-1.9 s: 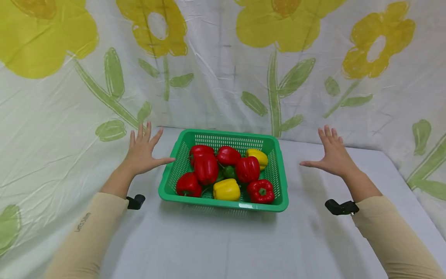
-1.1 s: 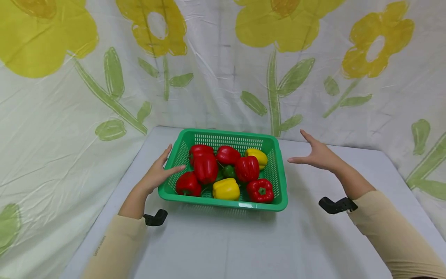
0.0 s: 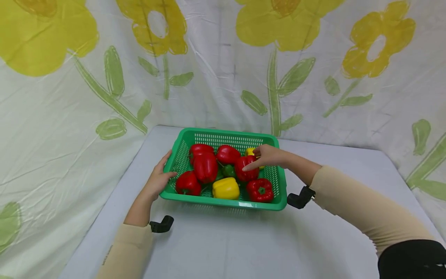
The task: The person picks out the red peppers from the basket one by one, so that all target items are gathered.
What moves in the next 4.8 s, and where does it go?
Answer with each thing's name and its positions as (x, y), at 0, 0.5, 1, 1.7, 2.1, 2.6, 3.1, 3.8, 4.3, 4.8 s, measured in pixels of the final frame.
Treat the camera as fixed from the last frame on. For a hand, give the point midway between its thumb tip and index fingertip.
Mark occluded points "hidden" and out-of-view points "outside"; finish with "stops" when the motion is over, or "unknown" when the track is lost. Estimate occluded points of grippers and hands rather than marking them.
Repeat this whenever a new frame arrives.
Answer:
red bell pepper: (247, 168) (247, 169) (246, 169) (249, 167) (254, 161) (269, 147) (294, 140) (293, 148) (289, 154) (288, 159)
right hand: (246, 161) (242, 167) (241, 171) (244, 168) (252, 163) (268, 144) (295, 135) (294, 144) (290, 150) (286, 155)

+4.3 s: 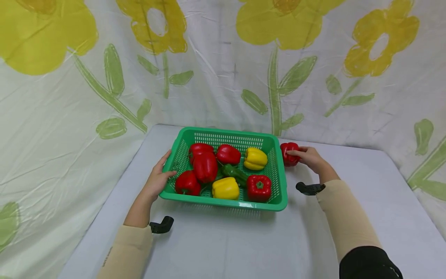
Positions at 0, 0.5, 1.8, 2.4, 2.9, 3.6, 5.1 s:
right hand: (290, 150) (287, 154) (291, 150) (281, 155) (290, 153) (283, 136) (229, 147)

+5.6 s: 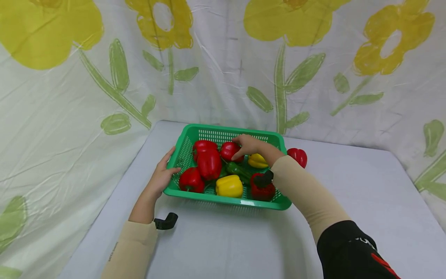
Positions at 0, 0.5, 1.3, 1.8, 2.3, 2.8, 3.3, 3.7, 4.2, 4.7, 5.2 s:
red bell pepper: (231, 152) (231, 152) (231, 151) (233, 149) (237, 146) (250, 140) (269, 133) (289, 133) (311, 138) (323, 150) (321, 158)
right hand: (229, 149) (225, 152) (225, 153) (229, 147) (235, 143) (250, 136) (273, 127) (293, 127) (314, 133) (325, 145) (324, 152)

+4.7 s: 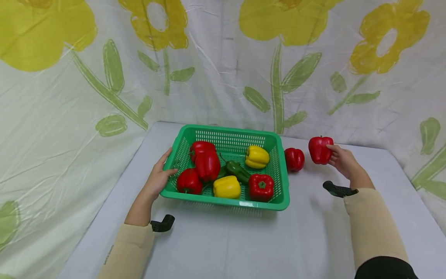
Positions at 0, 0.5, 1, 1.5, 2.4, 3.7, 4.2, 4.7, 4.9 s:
red bell pepper: (321, 150) (319, 158) stops
right hand: (323, 144) (321, 151) (323, 151) (325, 154) (324, 153) (335, 145) (327, 136) (310, 127) (301, 126)

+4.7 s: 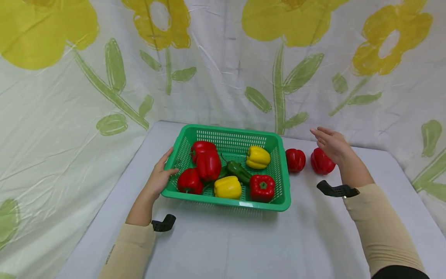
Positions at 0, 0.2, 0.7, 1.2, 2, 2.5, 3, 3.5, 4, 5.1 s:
right hand: (312, 128) (302, 126) (280, 126) (258, 133) (231, 146) (218, 152) (218, 156) (215, 158) (208, 161) (202, 161)

